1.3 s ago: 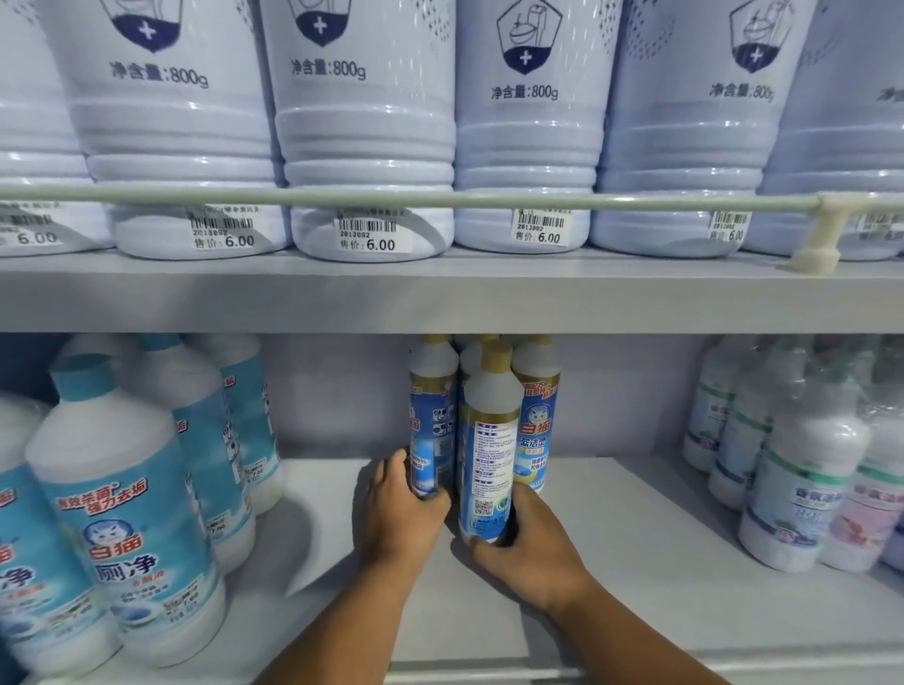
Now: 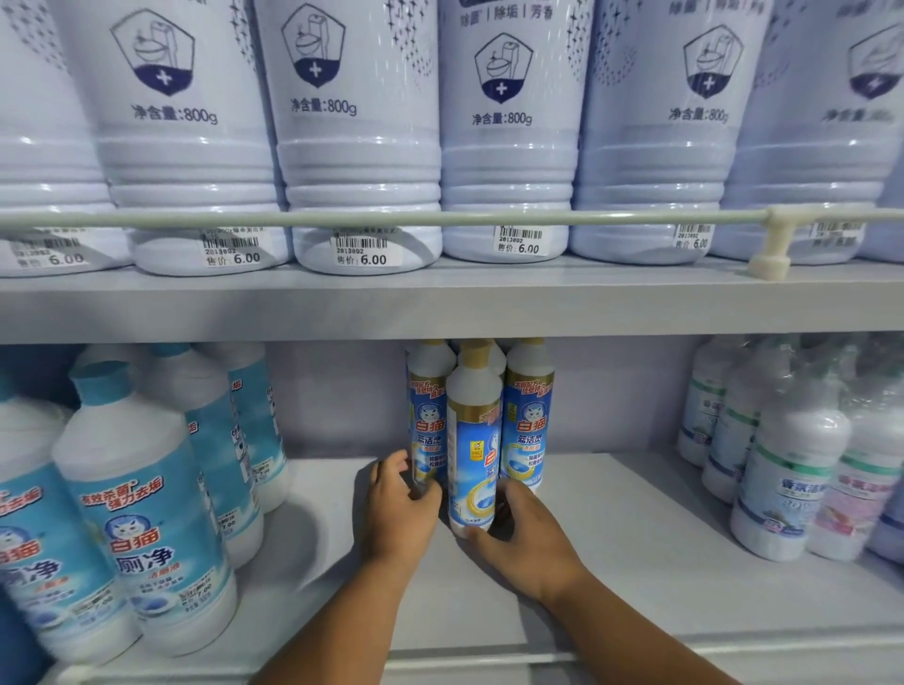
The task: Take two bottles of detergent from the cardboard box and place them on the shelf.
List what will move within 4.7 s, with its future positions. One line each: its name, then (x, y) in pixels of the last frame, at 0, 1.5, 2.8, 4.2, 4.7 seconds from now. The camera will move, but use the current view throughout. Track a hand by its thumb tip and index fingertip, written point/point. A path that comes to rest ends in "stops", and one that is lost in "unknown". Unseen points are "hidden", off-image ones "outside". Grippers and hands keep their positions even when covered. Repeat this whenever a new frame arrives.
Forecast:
blue-label detergent bottle with gold cap: (475, 439) (428, 438) stops
left hand: (433, 479)/(416, 455) (454, 519)/(428, 495) outside outside outside
right hand: (462, 531)/(474, 495) (517, 474)/(530, 454) outside outside outside

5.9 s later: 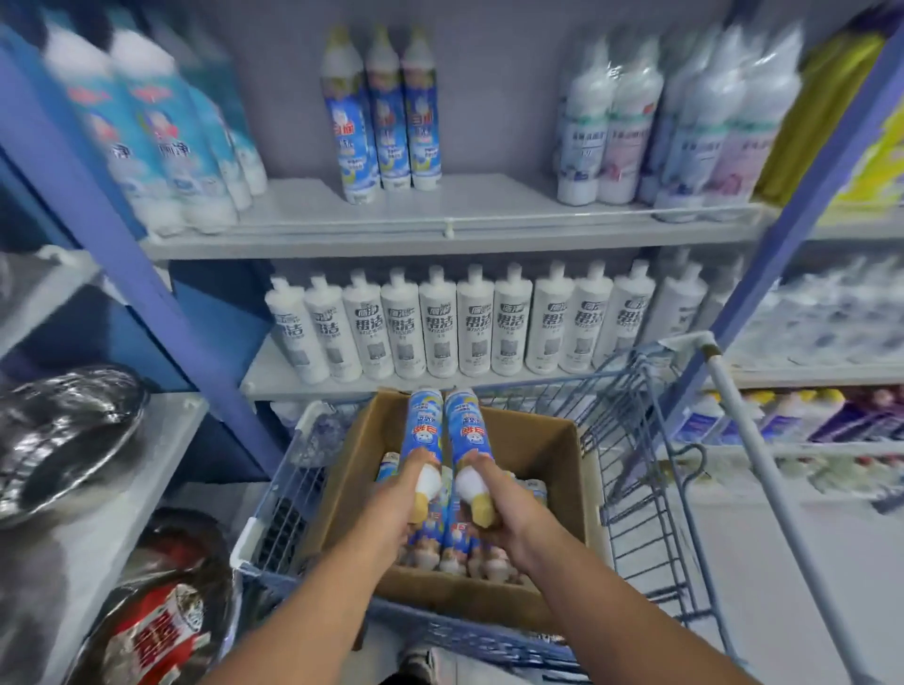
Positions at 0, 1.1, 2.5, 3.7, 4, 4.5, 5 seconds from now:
blue-label detergent bottle with gold cap: (422, 449) (357, 202) (357, 182) (380, 143) (388, 146) stops
blue-label detergent bottle with gold cap: (470, 452) (396, 195) (391, 178) (417, 137) (422, 132) (421, 125) (421, 125)
left hand: (430, 448)/(436, 479) (342, 182)/(359, 220) (367, 220)/(368, 175) (385, 192)/(382, 151) (396, 193)/(383, 170) (401, 194)/(391, 180) (401, 196)/(386, 185)
right hand: (467, 454)/(456, 484) (390, 189)/(391, 226) (393, 226)/(393, 173) (400, 177)/(412, 155) (402, 183)/(421, 156) (410, 179)/(419, 145) (412, 177)/(425, 153)

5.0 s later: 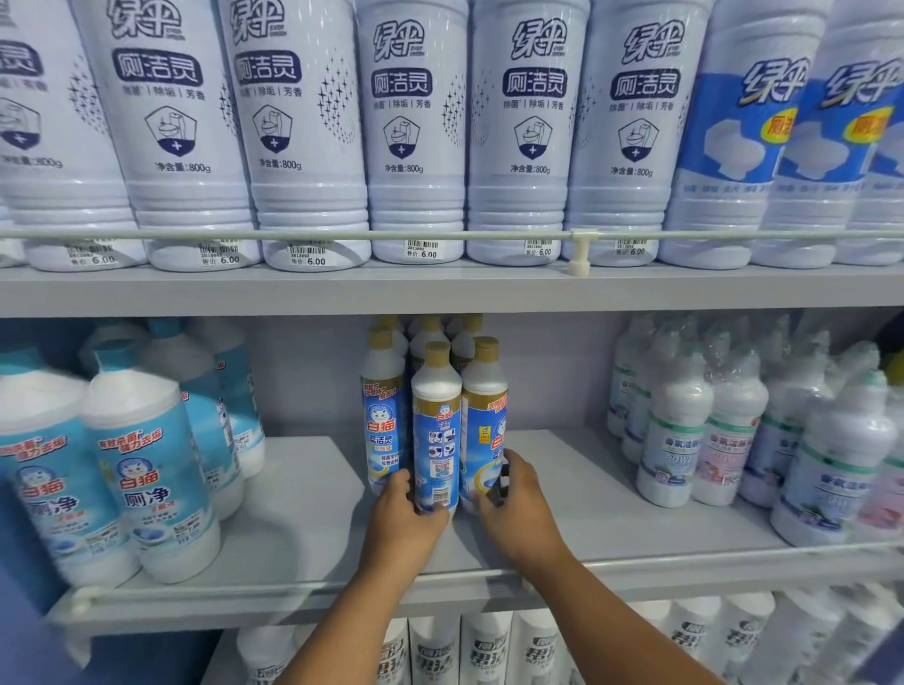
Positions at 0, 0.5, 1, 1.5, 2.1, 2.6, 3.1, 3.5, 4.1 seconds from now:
blue-label detergent bottle with gold cap: (436, 429) (435, 427) (434, 411) stops
left hand: (452, 506)/(431, 486) (452, 501)/(430, 482) (454, 473)/(413, 467) (455, 466)/(417, 459) (397, 468)/(383, 449) (398, 464)/(384, 451) (400, 527)/(381, 478) outside/(424, 610) outside
right hand: (469, 485)/(486, 454) (470, 483)/(484, 465) (472, 472)/(483, 456) (468, 471)/(480, 454) (461, 472)/(482, 456) (466, 470)/(488, 459) (483, 550)/(507, 502) outside/(571, 620) outside

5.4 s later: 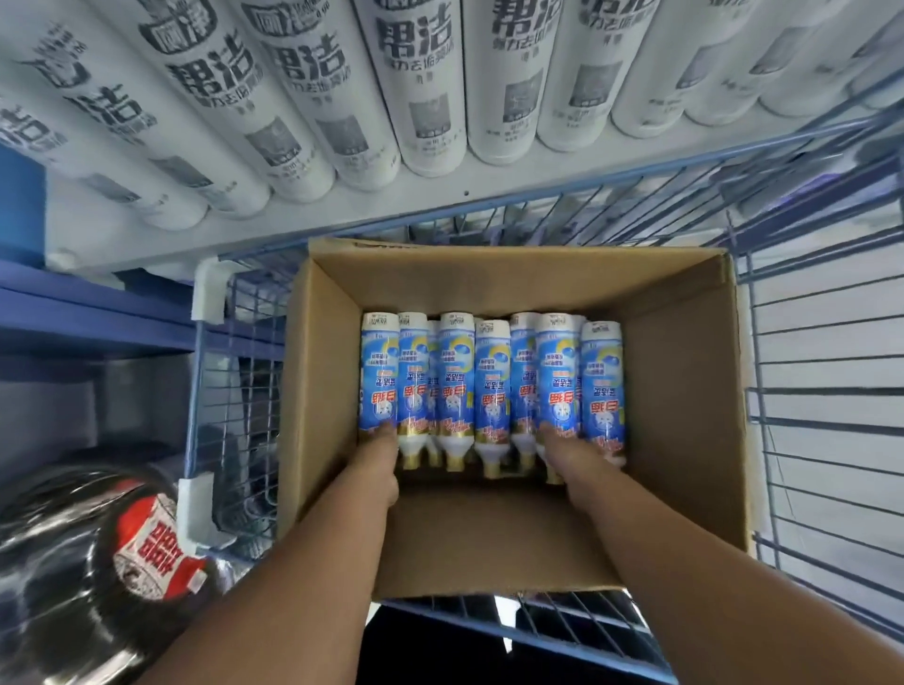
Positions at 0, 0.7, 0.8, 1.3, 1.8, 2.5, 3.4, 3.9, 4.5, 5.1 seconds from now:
blue-label detergent bottle with gold cap: (379, 384) (389, 386) (389, 397) (427, 440) outside hidden hidden hidden hidden hidden
blue-label detergent bottle with gold cap: (558, 388) (558, 390) (564, 405) (561, 447) hidden hidden hidden hidden hidden hidden
left hand: (390, 419)/(392, 435) (414, 403)/(416, 429) (406, 401)/(421, 432) (441, 454)/(462, 486) outside/(388, 663) unknown
right hand: (548, 423)/(573, 441) (534, 422)/(566, 435) (536, 412)/(562, 439) (546, 459)/(561, 467) unknown

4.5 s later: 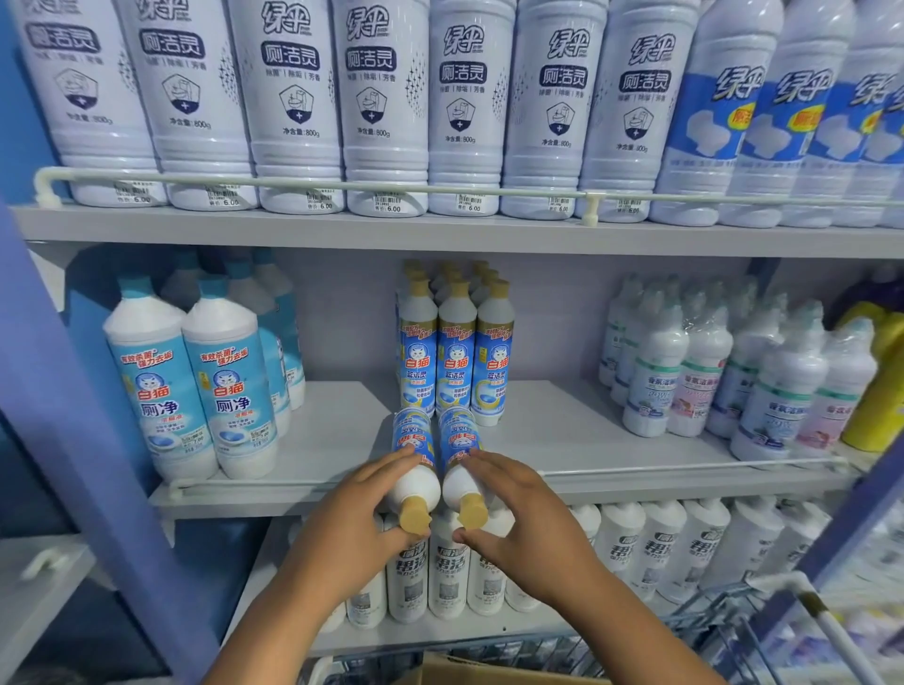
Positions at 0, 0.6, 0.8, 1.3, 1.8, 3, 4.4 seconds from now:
blue-label detergent bottle with gold cap: (414, 468) (415, 467) (417, 453) (417, 390) (421, 374) stops
blue-label detergent bottle with gold cap: (462, 465) (461, 464) (463, 451) (461, 388) (460, 370) stops
left hand: (425, 532)/(427, 459) (426, 529)/(426, 456) (430, 511)/(424, 438) (430, 364)/(420, 351) (438, 334)/(413, 335) (431, 434)/(416, 413) (435, 429)/(414, 406)
right hand: (455, 537)/(458, 457) (455, 533)/(459, 453) (454, 509)/(463, 437) (452, 361)/(462, 369) (455, 309)/(466, 330) (444, 425)/(458, 393) (444, 423)/(460, 400)

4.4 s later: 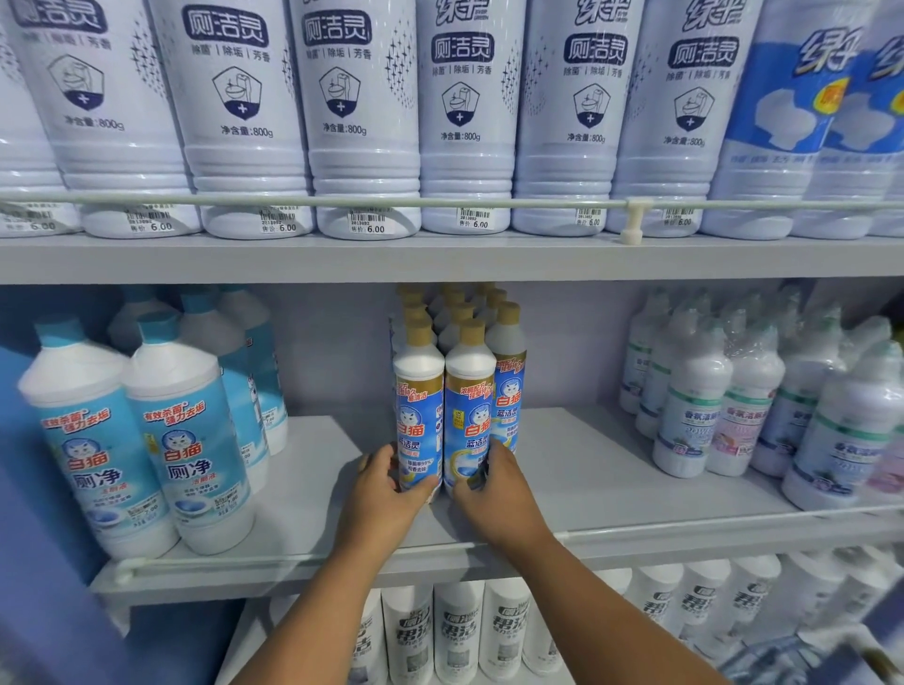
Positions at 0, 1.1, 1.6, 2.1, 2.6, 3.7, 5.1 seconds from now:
left hand: (437, 480)/(413, 452) (440, 482)/(406, 459) (442, 508)/(415, 485) outside/(478, 622) outside outside outside
right hand: (448, 473)/(466, 442) (448, 476)/(466, 449) (487, 515)/(507, 480) outside/(610, 599) outside outside outside

